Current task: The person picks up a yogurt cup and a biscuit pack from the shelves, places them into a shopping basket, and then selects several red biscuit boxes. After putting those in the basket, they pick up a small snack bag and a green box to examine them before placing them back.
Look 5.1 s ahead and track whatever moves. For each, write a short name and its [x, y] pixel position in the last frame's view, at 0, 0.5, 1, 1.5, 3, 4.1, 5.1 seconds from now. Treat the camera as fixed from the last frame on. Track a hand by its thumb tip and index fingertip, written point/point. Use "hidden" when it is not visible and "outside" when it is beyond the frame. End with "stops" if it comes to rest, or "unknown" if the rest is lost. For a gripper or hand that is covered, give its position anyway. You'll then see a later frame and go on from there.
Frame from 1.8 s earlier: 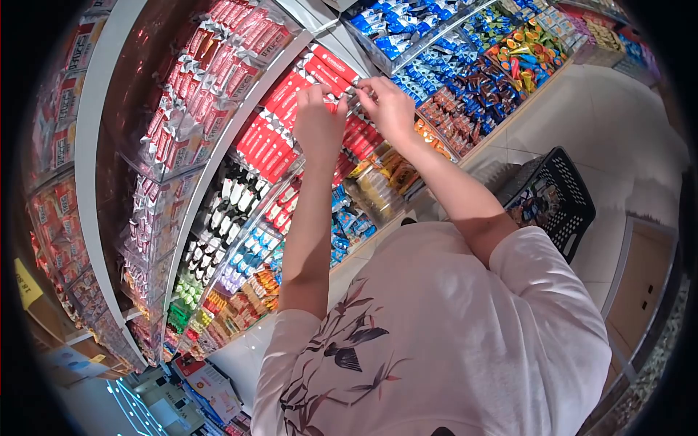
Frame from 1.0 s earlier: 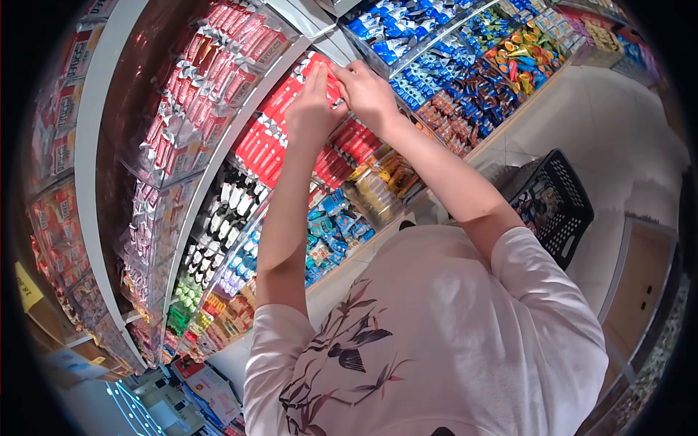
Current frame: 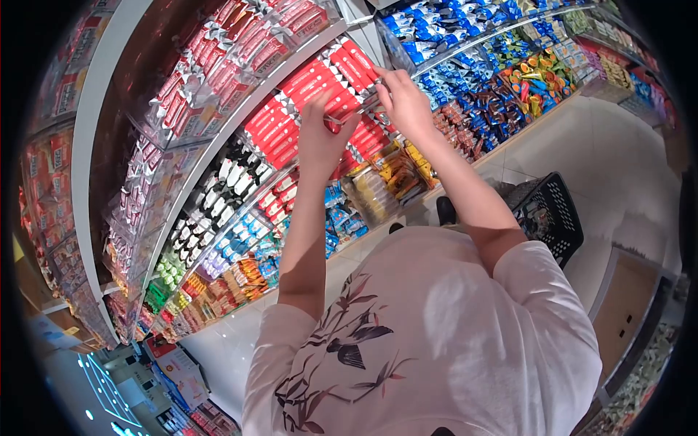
red wafer pack: [333, 124] [317, 179] [314, 181] [342, 160] [315, 168] [251, 121] hidden
left hand: [356, 118]/[330, 93] [314, 135]/[314, 126] [275, 150]/[300, 140] [317, 166]/[317, 154] [288, 172]/[294, 164] [280, 138]/[253, 127] [515, 234]/[524, 238]
right hand: [381, 89]/[379, 71] [338, 81]/[338, 49] [333, 179]/[335, 161] [360, 159]/[363, 161] [333, 155]/[335, 143] [289, 95]/[290, 90] [496, 247]/[493, 240]

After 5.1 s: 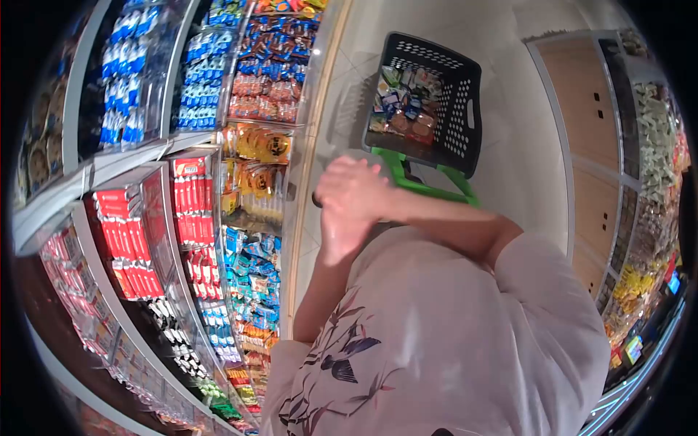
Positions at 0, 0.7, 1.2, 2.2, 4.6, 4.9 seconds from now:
black shopping basket with green handle: [423, 107] [423, 107] [437, 96] [414, 85] [400, 85] [410, 84]
black and white snack pack: hidden hidden hidden [406, 76] [393, 83] [405, 77]
green and white snack pack: hidden hidden hidden hidden [385, 75] [398, 67]
white snack bags with red labels: hidden hidden [441, 68] [421, 74] hidden hidden
left hand: [331, 178]/[358, 159] [467, 169]/[464, 159] [452, 151]/[446, 145] [455, 162]/[442, 166] [449, 158]/[438, 148] [448, 148]/[441, 146]
right hand: [331, 201]/[327, 194] [480, 160]/[481, 156] [472, 126]/[472, 125] [432, 87]/[427, 81] [398, 77]/[386, 72] [412, 76]/[404, 60]

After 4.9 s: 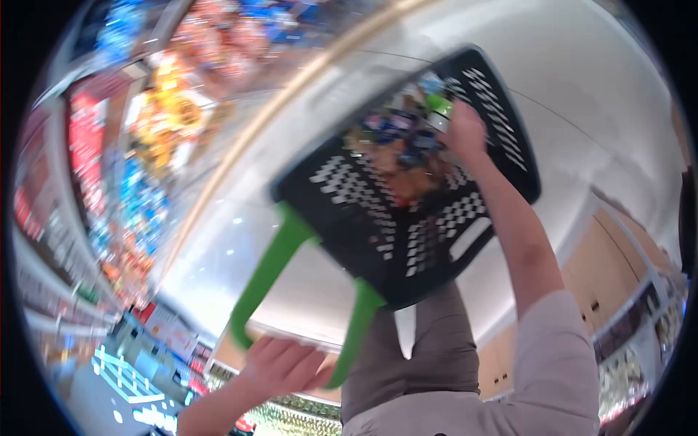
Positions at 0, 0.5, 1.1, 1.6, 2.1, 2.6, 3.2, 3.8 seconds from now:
black shopping basket with green handle: [406, 180] [380, 386] [309, 395] [238, 373] [192, 349] [183, 343] [319, 223] [319, 223]
black and white snack pack: [438, 122] [405, 327] [345, 402] [293, 394] [244, 382] [200, 371] [159, 348] [119, 327]
green and white snack pack: [438, 106] [412, 366] [350, 418] [291, 402] [228, 391] [187, 379] [149, 361] [113, 339]
left hand: [331, 360]/[320, 354] [343, 406]/[327, 393] [316, 408]/[316, 377] [259, 392]/[258, 368] [216, 371]/[215, 361] [195, 360]/[196, 353] [145, 357]/[157, 358] [105, 332]/[113, 335]
right hand: [445, 132]/[456, 105] [413, 378]/[415, 348] [336, 417]/[351, 410] [284, 403]/[294, 398] [221, 390]/[232, 387] [182, 377]/[190, 374] [148, 364]/[152, 365] [120, 345]/[111, 345]

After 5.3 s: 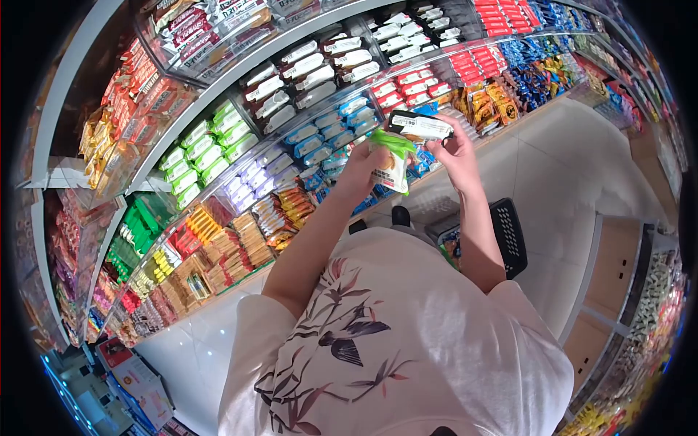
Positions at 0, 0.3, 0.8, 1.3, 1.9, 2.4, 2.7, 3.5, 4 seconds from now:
black and white snack pack: [420, 126] [413, 131] [425, 11] [381, 22] hidden hidden hidden hidden hidden
green and white snack pack: [390, 159] [390, 154] [340, 162] [319, 183] [323, 170] [319, 161] [316, 172] [308, 184] [309, 183]
left hand: [382, 148]/[397, 133] [388, 160]/[390, 136] [342, 165]/[336, 141] [314, 174]/[315, 164] [318, 168]/[321, 153] [322, 173]/[312, 154] [320, 184]/[310, 164] [315, 196]/[301, 172] [312, 198]/[299, 176]
right hand: [428, 142]/[432, 118] [417, 146]/[414, 124] [424, 16]/[436, 9] [373, 22]/[378, 18] [339, 146]/[335, 127] [336, 169]/[328, 143] [329, 182]/[316, 156] [315, 195]/[313, 158] [317, 194]/[313, 165]

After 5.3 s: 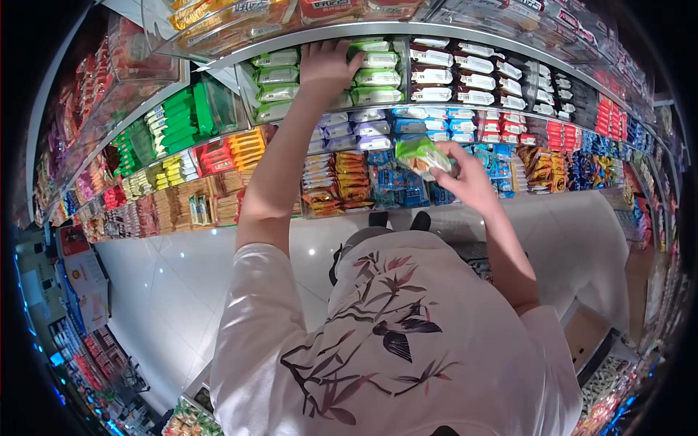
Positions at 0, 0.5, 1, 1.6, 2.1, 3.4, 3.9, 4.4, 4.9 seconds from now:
black shopping basket with green handle: [480, 267] [480, 267] [480, 267] [480, 267] [480, 267] [499, 297] [501, 294] [494, 293] [491, 288]
green and white snack pack: [424, 158] [365, 41] [360, 46] hidden hidden hidden hidden hidden hidden
left hand: [359, 54]/[347, 37] [341, 48]/[328, 34] [341, 51]/[327, 36] [353, 61]/[352, 42] [378, 52]/[361, 30] [506, 333]/[505, 332] [502, 329]/[504, 327] [502, 327]/[505, 325] [499, 328]/[497, 323]
right hand: [435, 169]/[437, 148] [374, 48]/[381, 33] [375, 44]/[371, 38] [369, 72]/[365, 50] [481, 251]/[481, 241] [491, 347]/[494, 343] [493, 323]/[497, 318] [497, 332]/[499, 327] [476, 287]/[475, 284]

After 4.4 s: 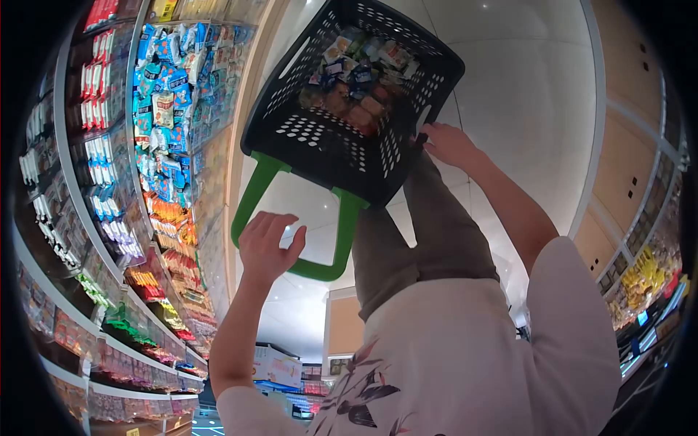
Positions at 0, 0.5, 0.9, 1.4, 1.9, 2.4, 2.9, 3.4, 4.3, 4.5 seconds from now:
white snack bags with red labels: [395, 54] [395, 54] [395, 54] [395, 54] [395, 54] [391, 58] [380, 94] [371, 96] [333, 95] [210, 147]
left hand: [299, 226]/[294, 222] [302, 228]/[291, 222] [302, 220]/[294, 214] [370, 53]/[366, 52] [368, 81]/[369, 81] [379, 83]/[373, 79] [383, 92]/[382, 88] [377, 92]/[374, 93] [285, 170]/[274, 131] [167, 204]/[159, 185]
right hand: [428, 145]/[425, 132] [368, 95]/[369, 89] [361, 65]/[365, 62] [386, 58]/[381, 47] [377, 72]/[376, 68] [395, 61]/[392, 55] [384, 76]/[382, 72] [368, 71]/[372, 79] [336, 78]/[330, 84] [196, 149]/[199, 147]

